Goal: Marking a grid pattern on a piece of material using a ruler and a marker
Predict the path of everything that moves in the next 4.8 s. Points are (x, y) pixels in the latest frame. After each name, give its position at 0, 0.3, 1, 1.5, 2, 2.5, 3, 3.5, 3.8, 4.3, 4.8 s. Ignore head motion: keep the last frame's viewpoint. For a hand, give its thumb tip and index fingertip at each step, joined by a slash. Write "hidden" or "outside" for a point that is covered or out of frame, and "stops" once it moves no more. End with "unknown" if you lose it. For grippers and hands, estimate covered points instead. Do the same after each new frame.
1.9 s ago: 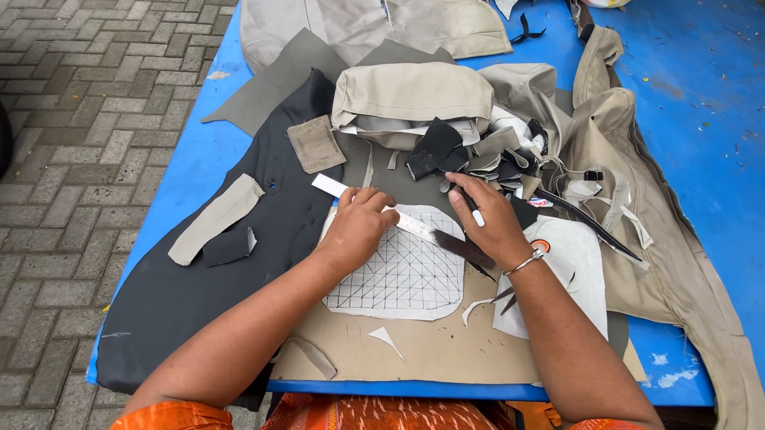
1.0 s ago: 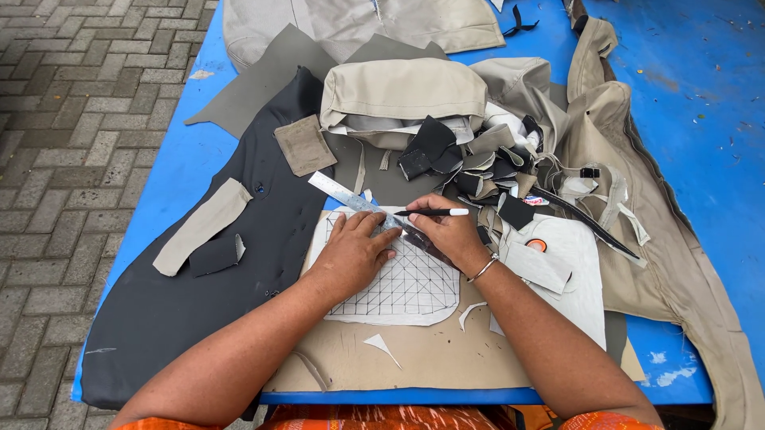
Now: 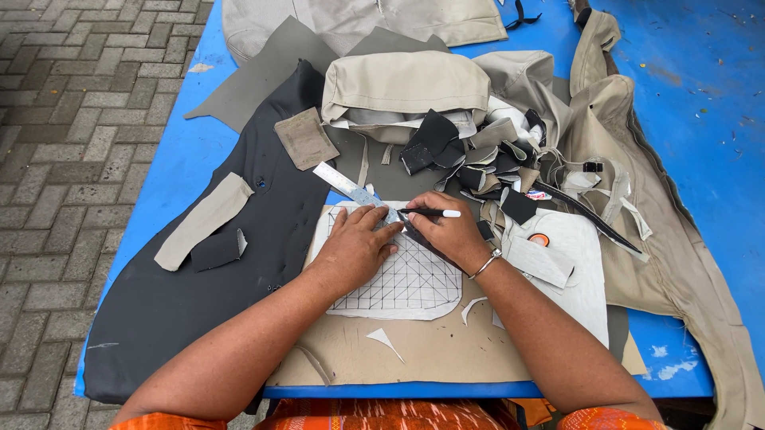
steel ruler: (397, 219) (397, 219) (399, 217) (400, 216) (404, 216) (407, 214) (407, 214) (410, 212) (412, 210) stops
black marker with white cap: (430, 213) (435, 215) (442, 207) (439, 209) (456, 205) (451, 205) (450, 206) (461, 203) (459, 203) (458, 204) (468, 200)
left hand: (395, 245)/(401, 225) (399, 245)/(400, 225) (405, 242)/(405, 220) (404, 242)/(404, 220) (407, 241)/(407, 218) (410, 239)/(409, 216) (410, 239)/(409, 215) (413, 236)/(411, 214) (414, 234)/(413, 211) stops
right hand: (412, 214)/(408, 206) (417, 216)/(414, 210) (422, 210)/(420, 202) (421, 212)/(417, 205) (435, 206)/(433, 202) (434, 207)/(430, 201) (431, 208)/(428, 202) (444, 205)/(441, 200) (442, 207)/(439, 201) (440, 209)/(438, 204) (453, 202)/(447, 200)

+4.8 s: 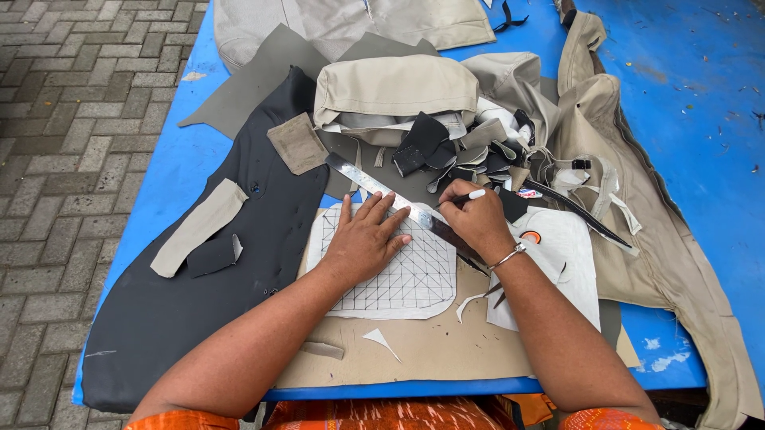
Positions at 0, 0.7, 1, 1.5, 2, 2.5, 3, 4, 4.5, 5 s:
steel ruler: (409, 209) (407, 208) (407, 207) (398, 228) (412, 270) (390, 277) (373, 269) (374, 270) (378, 277) (380, 280)
black marker with white cap: (461, 199) (460, 201) (469, 196) (466, 200) (467, 196) (476, 189) (483, 219) (476, 216) (471, 218) (468, 221)
left hand: (411, 234)/(409, 209) (412, 233)/(409, 207) (412, 233)/(408, 207) (397, 246)/(396, 224) (420, 272)/(416, 262) (401, 279)/(409, 236) (378, 274)/(419, 235) (379, 275)/(417, 236) (385, 279)/(421, 238) (390, 282)/(422, 238)
right hand: (446, 202)/(440, 200) (445, 205)/(442, 203) (453, 202)/(450, 201) (449, 207)/(445, 207) (449, 201)/(445, 196) (449, 194)/(444, 183) (456, 220)/(453, 217) (455, 219)/(450, 215) (452, 216)/(449, 213) (448, 221)/(444, 219)

